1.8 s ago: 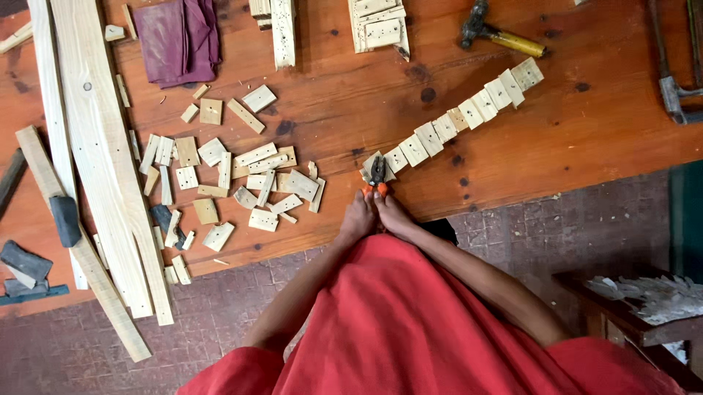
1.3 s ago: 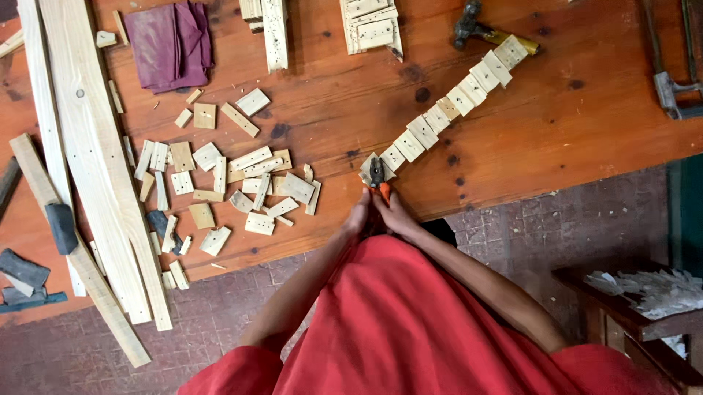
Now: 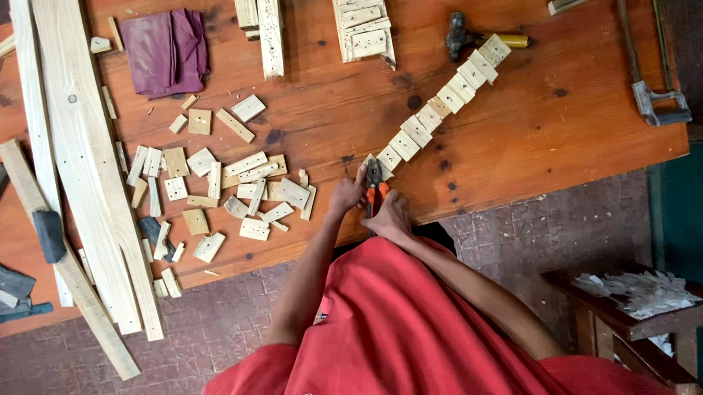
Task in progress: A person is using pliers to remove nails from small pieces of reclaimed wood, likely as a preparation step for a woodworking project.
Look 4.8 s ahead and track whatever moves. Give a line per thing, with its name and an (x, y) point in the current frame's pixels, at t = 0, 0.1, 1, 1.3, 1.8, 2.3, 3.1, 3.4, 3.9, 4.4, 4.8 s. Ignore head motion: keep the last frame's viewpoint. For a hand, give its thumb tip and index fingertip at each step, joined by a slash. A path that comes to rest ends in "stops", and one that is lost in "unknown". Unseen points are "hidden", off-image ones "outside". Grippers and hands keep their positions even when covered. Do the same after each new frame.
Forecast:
orange-handled pliers: (376, 185) (376, 184) (389, 185) (399, 187) (397, 148) (387, 143) (386, 139) (391, 139) (395, 166) (383, 159) (380, 159)
small grayish wood block: (375, 169) (375, 168) (374, 170) (374, 169) (379, 169) (371, 163) (354, 151) (365, 166) (371, 169) (366, 171) (364, 170)
left hand: (368, 167)/(369, 198) (367, 169)/(368, 195) (367, 168)/(370, 192) (370, 177)/(359, 158) (399, 189)/(367, 157) (386, 176)/(375, 161) (368, 156)/(346, 133) (375, 163)/(357, 156) (358, 166)/(360, 160) stops
right hand: (363, 219)/(388, 198) (364, 219)/(388, 198) (380, 213)/(397, 199) (404, 204)/(410, 194) (395, 151)/(407, 162) (391, 144)/(401, 149) (390, 138)/(399, 146) (394, 139)/(405, 149) (394, 172)/(399, 178) (386, 166)/(390, 169) (381, 166)/(387, 169)

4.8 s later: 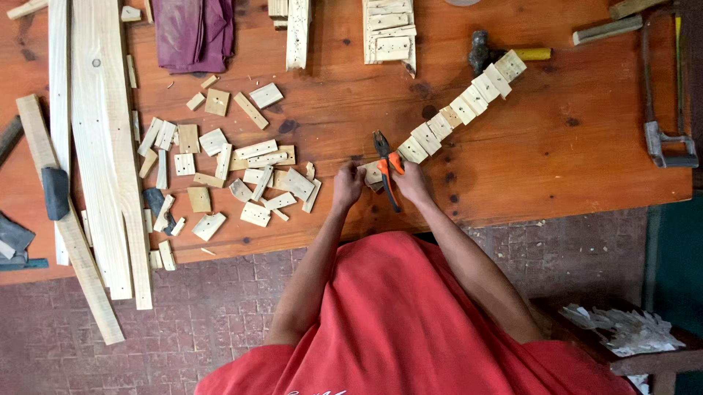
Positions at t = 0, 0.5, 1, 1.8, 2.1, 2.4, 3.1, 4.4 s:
orange-handled pliers: (389, 163) (402, 152) (395, 157) (407, 173) (396, 168) (393, 163) (437, 149) (464, 131)
small grayish wood block: (371, 172) (380, 148) (380, 160) (331, 167) (298, 170) (294, 164) stops
left hand: (363, 167)/(364, 165) (375, 163)/(372, 156) (377, 149)/(385, 159) (336, 166)/(330, 169) (301, 171)/(293, 162) (340, 166)/(335, 153) (406, 136)/(406, 134) (466, 66)/(455, 79)
right hand: (388, 171)/(394, 175) (387, 154)/(388, 167) (388, 166)/(387, 172) (391, 182)/(399, 185) (380, 178)/(387, 177) (375, 173)/(382, 173) (422, 157)/(432, 163) (452, 142)/(454, 134)

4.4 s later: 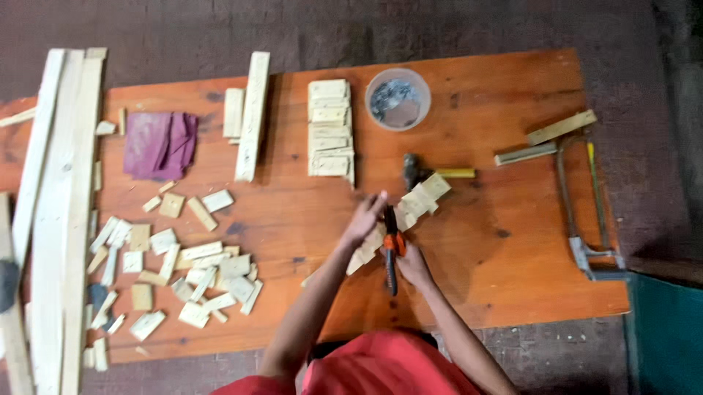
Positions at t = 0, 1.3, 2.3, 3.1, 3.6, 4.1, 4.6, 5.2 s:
orange-handled pliers: (393, 242) (346, 283) (343, 286) (345, 282) stops
left hand: (386, 191)/(385, 196) (331, 278)/(321, 263) (334, 265)/(320, 265) (334, 282)/(323, 264) (333, 285)/(324, 264) (332, 267)/(324, 263) stops
right hand: (382, 253)/(386, 244) (344, 317)/(352, 299) (343, 318)/(347, 296) (344, 310)/(359, 287) (349, 293)/(361, 285) (351, 286)/(366, 286) stops

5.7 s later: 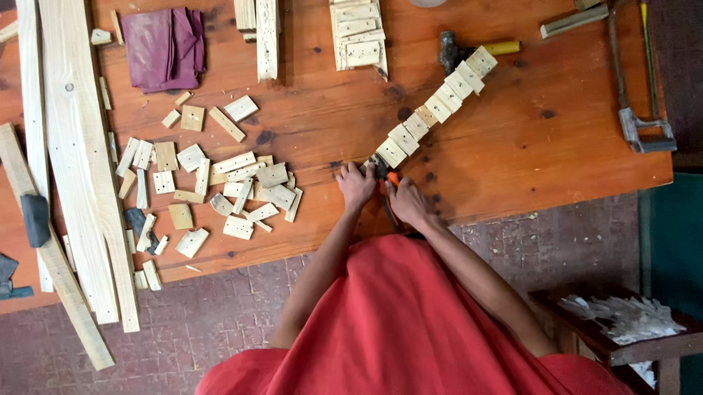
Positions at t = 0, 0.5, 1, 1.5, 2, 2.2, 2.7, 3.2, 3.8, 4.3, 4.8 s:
orange-handled pliers: (388, 178) (387, 179) (384, 179) (387, 180) (387, 178) (389, 173) (395, 171) (409, 155) (466, 101) (475, 102) (456, 119)
left hand: (372, 165)/(360, 169) (372, 165)/(357, 168) (373, 185)/(362, 166) (374, 186)/(363, 164) (379, 184)/(362, 162) (379, 180)/(361, 163) (375, 158)/(377, 160) (388, 140)/(389, 141) (411, 59)/(409, 69) outside (397, 71)/(399, 80)
right hand: (390, 181)/(405, 183) (382, 207)/(402, 183) (381, 206)/(399, 183) (380, 205)/(403, 187) (379, 203)/(403, 185) (385, 196)/(398, 187) (400, 191)/(395, 182) (414, 175)/(409, 166) (466, 110)/(459, 110) (480, 113)/(469, 108) (458, 132)/(454, 134)

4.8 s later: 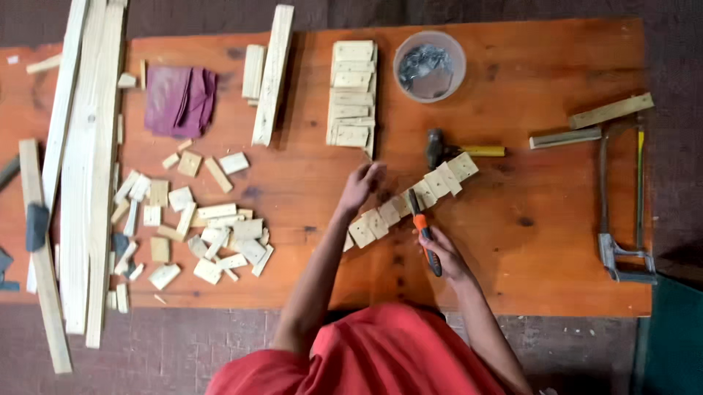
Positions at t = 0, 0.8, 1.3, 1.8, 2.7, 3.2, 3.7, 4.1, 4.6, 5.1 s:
orange-handled pliers: (421, 223) (392, 256) (355, 253) (339, 260) (378, 261) (368, 254) stops
small pale wood block: (347, 240) (347, 239) (277, 239) (240, 225) (236, 229) stops
left hand: (378, 164)/(382, 168) (348, 254)/(339, 231) (281, 251)/(264, 233) (249, 237)/(230, 220) (345, 258)/(329, 232) (348, 251)/(339, 233) (345, 256)/(336, 240) (347, 240)/(337, 235) (353, 231)/(335, 228) (353, 251)/(337, 236)
right hand: (419, 237)/(418, 235) (385, 276)/(388, 271) (349, 271)/(355, 267) (329, 279)/(342, 273) (366, 287)/(381, 272) (360, 280)/(371, 265) (354, 281)/(364, 264) (357, 277)/(366, 259) (360, 279)/(367, 261) (362, 278)/(380, 259)

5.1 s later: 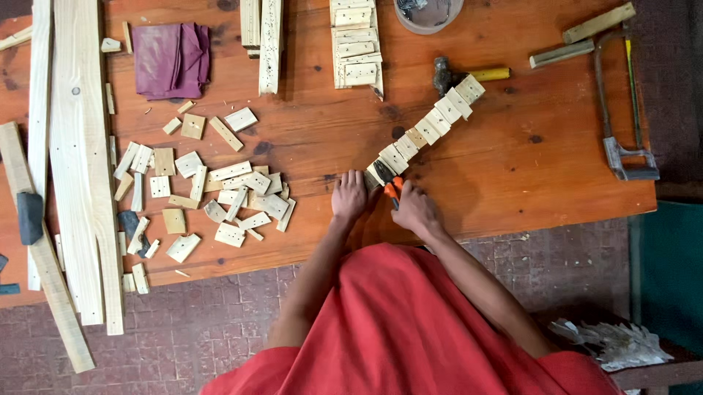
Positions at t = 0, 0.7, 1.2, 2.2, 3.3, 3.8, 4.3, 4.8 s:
orange-handled pliers: (392, 184) (395, 184) (398, 176) (383, 180) (441, 111) (432, 120) (399, 149) (381, 167)
small square pale wood block: (379, 171) (379, 171) (354, 152) (354, 152) (354, 152) (356, 152) (359, 152) (350, 160)
left hand: (379, 189)/(360, 178) (377, 191)/(360, 180) (379, 193)/(361, 177) (364, 162)/(369, 165) (416, 27)/(416, 25) (415, 44)/(411, 20) (365, 157)/(361, 139) (355, 172)/(345, 145)
right hand: (393, 212)/(407, 192) (396, 207)/(407, 192) (398, 205)/(412, 184) (378, 206)/(385, 194) (435, 134)/(440, 129) (427, 142)/(431, 139) (396, 170)/(400, 164) (376, 191)/(382, 185)

